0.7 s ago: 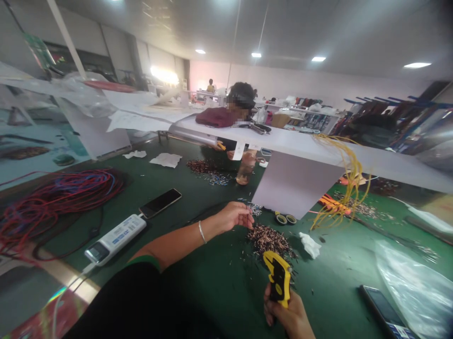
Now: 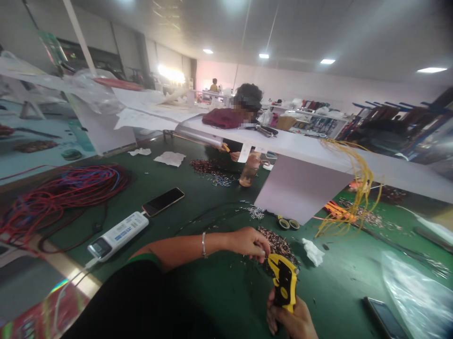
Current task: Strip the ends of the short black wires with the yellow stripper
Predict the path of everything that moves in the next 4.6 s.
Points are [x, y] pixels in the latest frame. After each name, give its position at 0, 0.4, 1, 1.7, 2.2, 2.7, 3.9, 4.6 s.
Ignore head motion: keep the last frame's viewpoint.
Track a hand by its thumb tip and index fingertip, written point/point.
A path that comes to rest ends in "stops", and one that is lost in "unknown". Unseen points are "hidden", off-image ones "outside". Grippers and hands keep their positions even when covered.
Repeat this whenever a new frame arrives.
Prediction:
yellow and black wire stripper: [285, 287] [284, 285] [289, 288] [293, 280] [290, 282] [290, 283] [285, 284] [282, 275]
short black wire: [265, 254] [264, 254] [262, 242] [264, 239] [269, 248] [269, 250] [267, 248] [265, 244]
left hand: [262, 256]/[269, 261] [263, 259]/[264, 261] [261, 245]/[261, 246] [265, 237]/[264, 241] [267, 245]/[267, 252] [268, 248]/[267, 254] [267, 247]/[266, 252] [268, 244]/[264, 248]
right hand: [267, 306]/[271, 299] [266, 306]/[271, 299] [271, 306]/[274, 300] [283, 303]/[276, 283] [279, 306]/[272, 287] [277, 302]/[273, 290] [268, 294]/[272, 291] [271, 292]/[273, 284]

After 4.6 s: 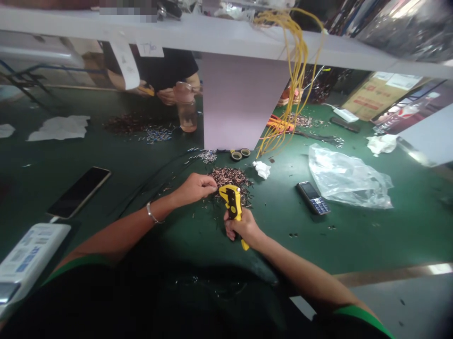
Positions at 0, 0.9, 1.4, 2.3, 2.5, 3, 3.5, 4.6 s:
yellow and black wire stripper: [234, 207] [244, 210] [260, 210] [285, 192] [274, 191] [220, 197] [193, 196] [180, 182]
short black wire: [215, 188] [216, 182] [224, 179] hidden hidden hidden hidden [222, 179]
left hand: [217, 188]/[215, 192] [212, 183]/[217, 184] [222, 180]/[225, 181] [243, 188]/[249, 163] [250, 224]/[259, 183] [228, 208]/[230, 196] [196, 198]/[210, 196] [186, 182]/[198, 182]
right hand: [227, 224]/[228, 218] [233, 228]/[235, 222] [244, 229]/[247, 223] [264, 205]/[267, 201] [256, 204]/[259, 200] [210, 206]/[213, 197] [188, 212]/[188, 204] [223, 178]/[219, 181]

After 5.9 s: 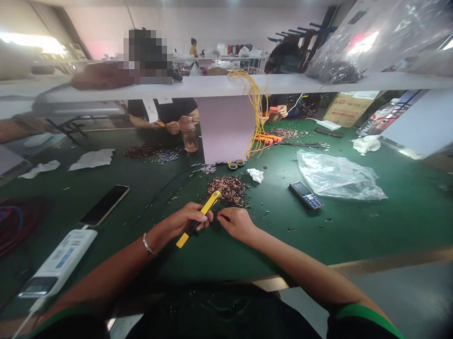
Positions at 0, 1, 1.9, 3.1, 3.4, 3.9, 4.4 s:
yellow and black wire stripper: [200, 216] [199, 216] [210, 208] [213, 209] [209, 206] [210, 204] [212, 208]
short black wire: [219, 216] [226, 211] [235, 201] stops
left hand: [205, 220]/[212, 219] [201, 220]/[212, 216] [200, 215]/[218, 209] [203, 238]/[224, 225] [201, 234]/[221, 219] [199, 232]/[222, 218] [203, 236]/[223, 223]
right hand: [219, 217]/[216, 221] [227, 211]/[226, 215] [236, 201]/[235, 201] [238, 198]/[236, 198] [238, 196]/[234, 199] [239, 198]/[233, 200] [239, 199]/[232, 202]

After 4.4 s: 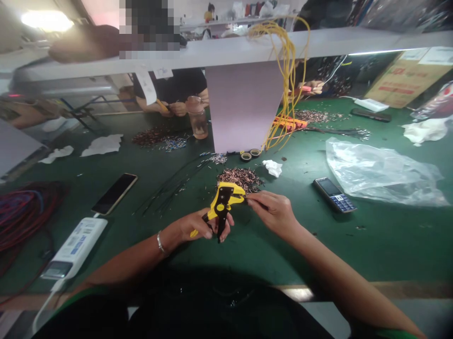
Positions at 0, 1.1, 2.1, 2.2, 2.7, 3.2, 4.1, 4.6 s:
yellow and black wire stripper: [220, 207] [219, 207] [211, 200] [213, 195] [203, 186] [206, 189] [214, 197] [212, 196]
short black wire: [248, 198] [249, 198] [251, 192] [259, 193] [245, 206] [239, 213] [255, 195] [252, 200]
left hand: [208, 240]/[232, 225] [216, 234]/[224, 232] [217, 226]/[219, 220] [213, 223]/[219, 216] [214, 207]/[215, 200] [216, 214]/[216, 205] [206, 228]/[227, 212] [208, 227]/[227, 209]
right hand: [252, 200]/[244, 202] [253, 200]/[243, 202] [257, 194]/[251, 198] [258, 193]/[253, 197] [249, 208]/[240, 211] [242, 215]/[235, 219] [260, 197]/[254, 200] [255, 202]/[248, 204]

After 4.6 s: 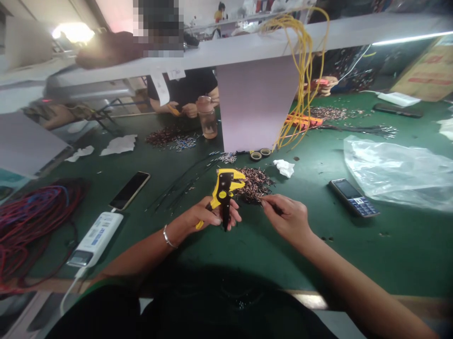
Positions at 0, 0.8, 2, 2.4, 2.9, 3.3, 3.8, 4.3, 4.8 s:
yellow and black wire stripper: [222, 195] [235, 212] [233, 206] [233, 208] [227, 197] [228, 203] stops
short black wire: [263, 200] [263, 217] [250, 217] [250, 217] [259, 201] stops
left hand: [218, 225]/[237, 208] [226, 221]/[235, 199] [225, 219]/[228, 214] [227, 219]/[226, 218] [219, 223]/[235, 217] [219, 229]/[236, 225] [222, 230]/[233, 229] [224, 230]/[230, 231] [227, 231]/[230, 229]
right hand: [266, 202]/[258, 204] [251, 216]/[252, 220] [250, 219]/[249, 222] [250, 219]/[249, 222] [260, 204]/[257, 205] stops

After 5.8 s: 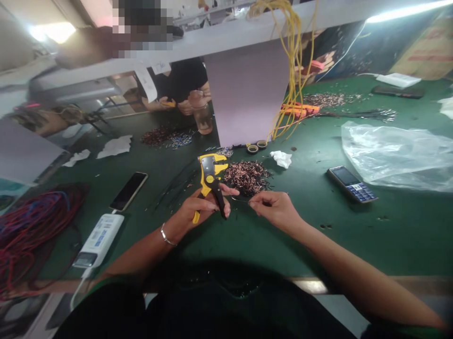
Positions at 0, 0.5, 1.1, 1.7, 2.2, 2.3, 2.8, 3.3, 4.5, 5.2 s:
yellow and black wire stripper: [210, 182] [211, 183] [223, 195] [235, 212] [233, 211] [232, 211] [232, 208] [230, 200] [224, 201] [224, 203]
short black wire: [250, 202] [255, 194] [251, 198] [265, 212] [261, 214] [258, 215] [253, 214] [245, 209] [254, 194] [255, 194]
left hand: [214, 208]/[228, 191] [213, 210]/[226, 194] [223, 224]/[237, 204] [225, 221]/[235, 202] [224, 219]/[232, 205] [224, 219]/[231, 204] [224, 218]/[229, 206] [226, 217]/[228, 211] [218, 226]/[234, 221] [223, 225]/[229, 224]
right hand: [252, 204]/[251, 209] [257, 196]/[257, 201] [253, 198]/[256, 206] [246, 214]/[250, 216] [246, 211]/[250, 216] [245, 212]/[251, 216] [244, 210]/[248, 215] [244, 208]/[246, 211] [253, 197]/[253, 201] [254, 197]/[254, 200]

